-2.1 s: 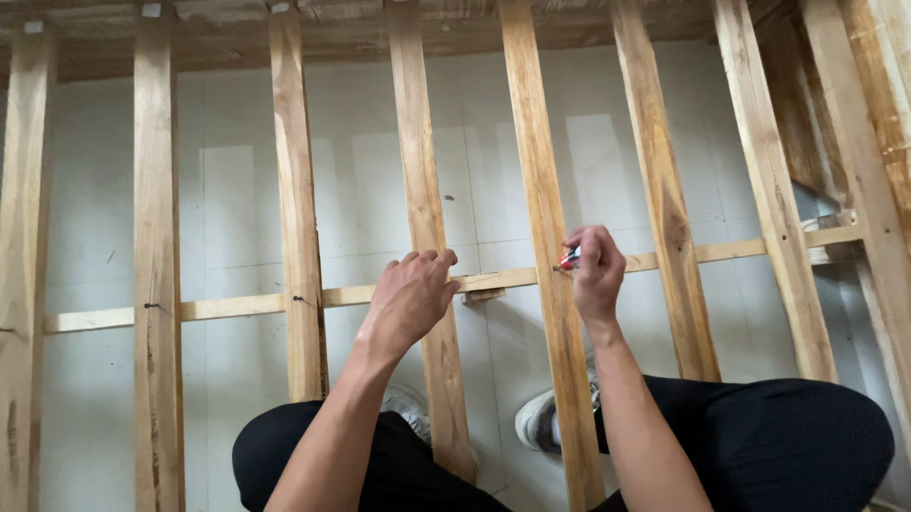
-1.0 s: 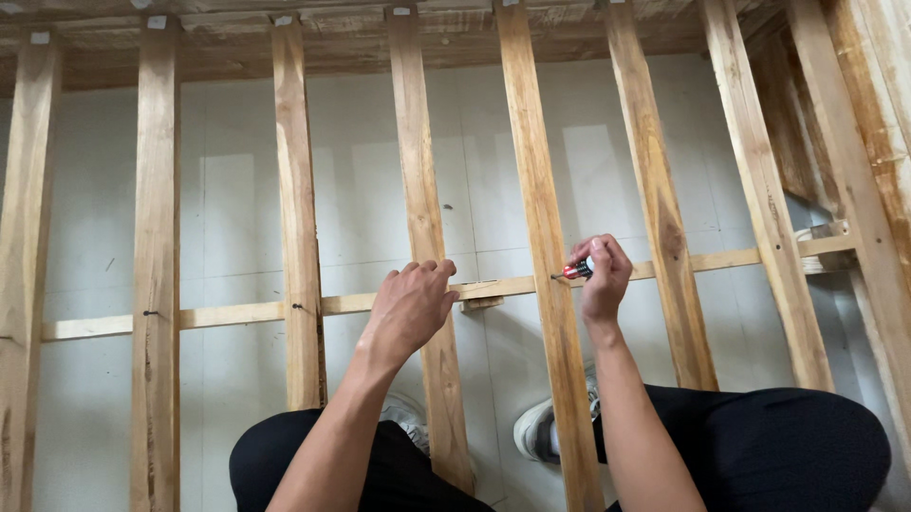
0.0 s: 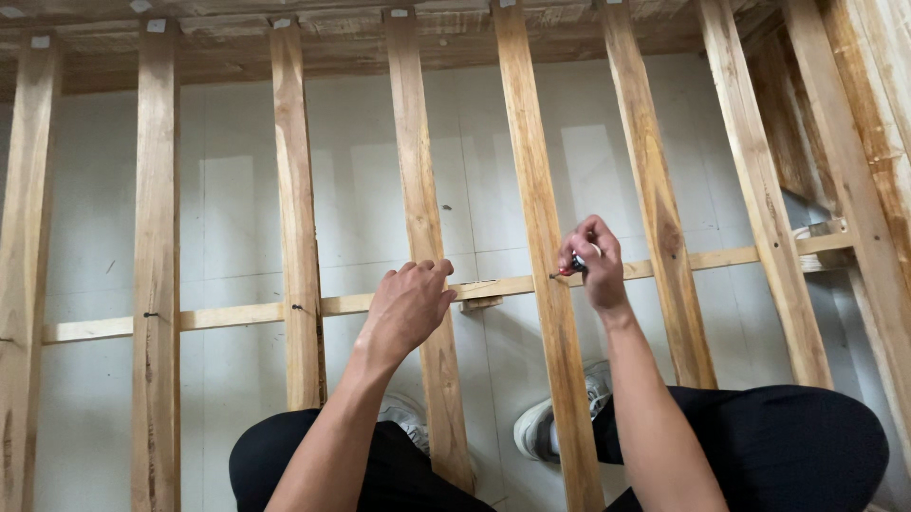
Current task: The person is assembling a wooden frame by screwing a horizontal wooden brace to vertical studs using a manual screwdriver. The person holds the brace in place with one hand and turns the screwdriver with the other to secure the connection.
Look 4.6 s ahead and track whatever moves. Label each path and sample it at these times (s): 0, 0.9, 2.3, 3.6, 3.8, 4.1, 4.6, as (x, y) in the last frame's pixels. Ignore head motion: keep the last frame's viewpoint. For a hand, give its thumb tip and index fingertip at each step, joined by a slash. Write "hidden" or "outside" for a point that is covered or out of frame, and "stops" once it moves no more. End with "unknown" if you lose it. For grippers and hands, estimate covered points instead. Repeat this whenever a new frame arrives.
right hand: (572, 233)/(576, 246) (575, 247)/(565, 271) (574, 237)/(564, 270) (599, 231)/(586, 243) (604, 240)/(573, 258) (585, 239)/(564, 260) (585, 243)/(570, 267)

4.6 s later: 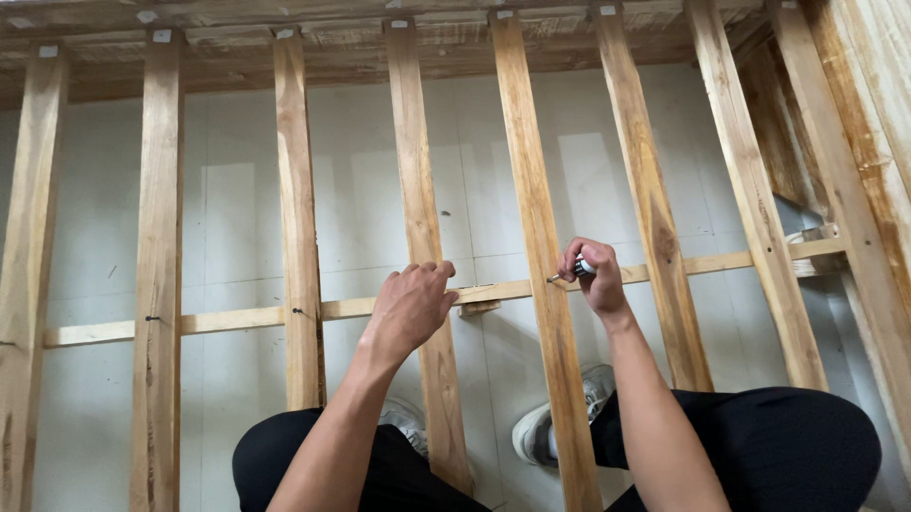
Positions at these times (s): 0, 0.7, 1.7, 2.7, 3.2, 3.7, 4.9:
right hand: (582, 247)/(568, 271) (602, 238)/(575, 249) (581, 242)/(560, 271) (585, 250)/(549, 269) (601, 237)/(568, 270) (589, 235)/(568, 273) (596, 233)/(557, 269)

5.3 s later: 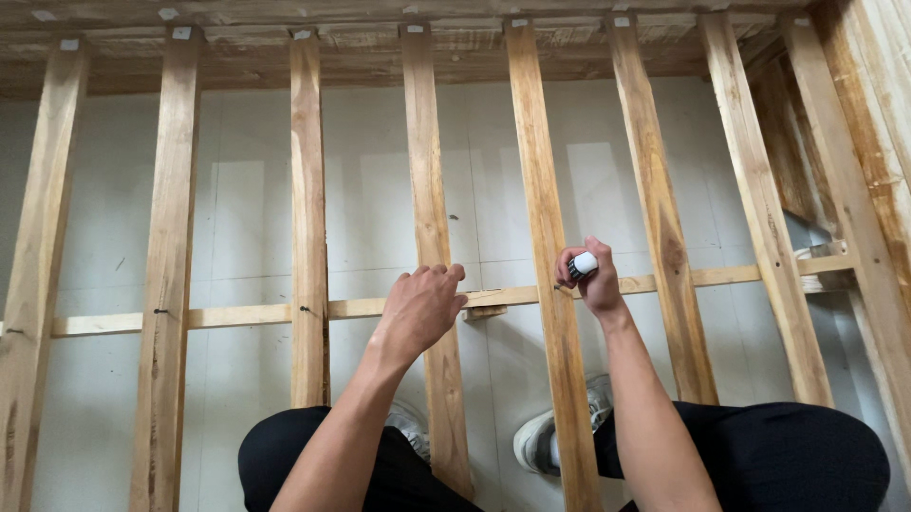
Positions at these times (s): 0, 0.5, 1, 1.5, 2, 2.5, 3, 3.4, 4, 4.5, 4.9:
right hand: (594, 235)/(568, 280) (588, 240)/(565, 261) (588, 251)/(562, 272) (586, 249)/(570, 273) (581, 252)/(570, 277) (622, 252)/(579, 262) (592, 253)/(561, 277) (581, 246)/(558, 278) (602, 253)/(570, 262) (590, 261)/(561, 280) (584, 254)/(562, 281)

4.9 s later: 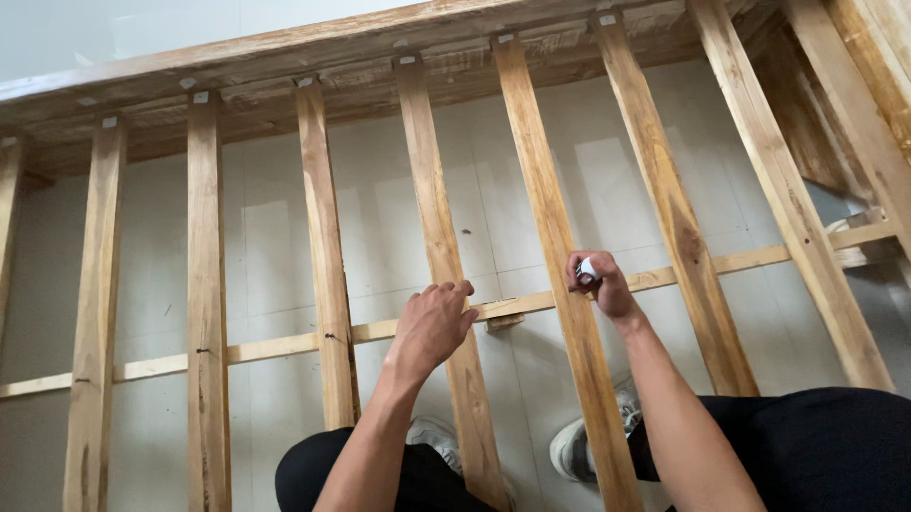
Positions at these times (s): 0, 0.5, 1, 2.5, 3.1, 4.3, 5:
right hand: (590, 254)/(574, 283) (609, 249)/(587, 261) (614, 251)/(585, 275) (591, 259)/(578, 263) (607, 259)/(575, 273) (612, 261)/(580, 272) (602, 257)/(580, 285)

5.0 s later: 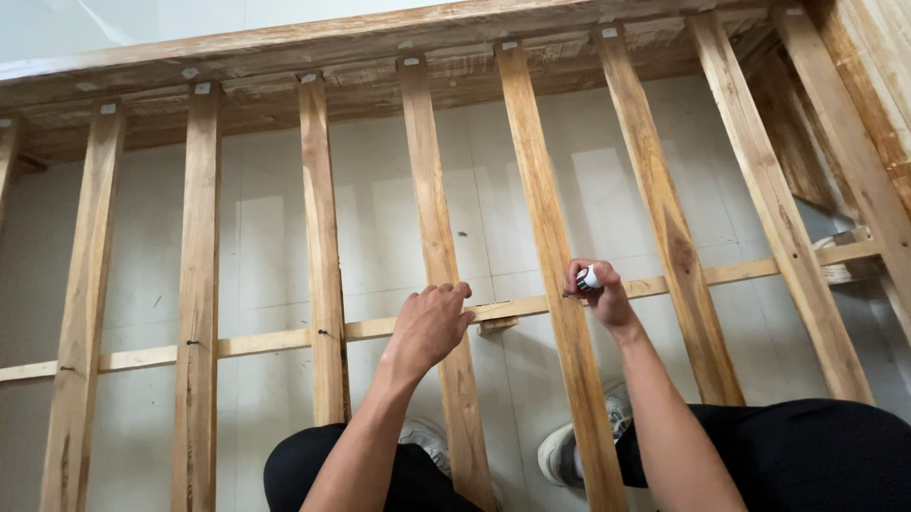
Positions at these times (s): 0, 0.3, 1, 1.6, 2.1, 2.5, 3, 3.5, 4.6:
right hand: (598, 264)/(574, 291) (600, 260)/(571, 283) (620, 268)/(575, 279) (607, 260)/(573, 286) (598, 248)/(574, 285) (583, 266)/(565, 277) (612, 268)/(576, 277) (598, 260)/(570, 286) (591, 262)/(582, 267)

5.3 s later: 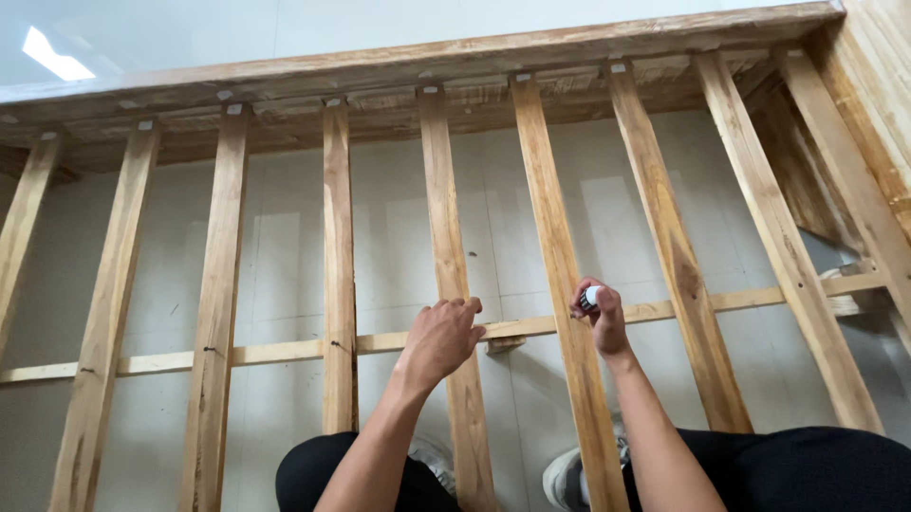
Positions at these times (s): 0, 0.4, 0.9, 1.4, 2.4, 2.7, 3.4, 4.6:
left hand: (481, 331)/(477, 314) (477, 331)/(475, 314) (519, 325)/(515, 304) (510, 367)/(499, 346) (534, 360)/(521, 349) stops
right hand: (601, 284)/(575, 304) (595, 281)/(579, 285) (601, 280)/(574, 292) (593, 278)/(570, 291) (593, 288)/(575, 302) stops

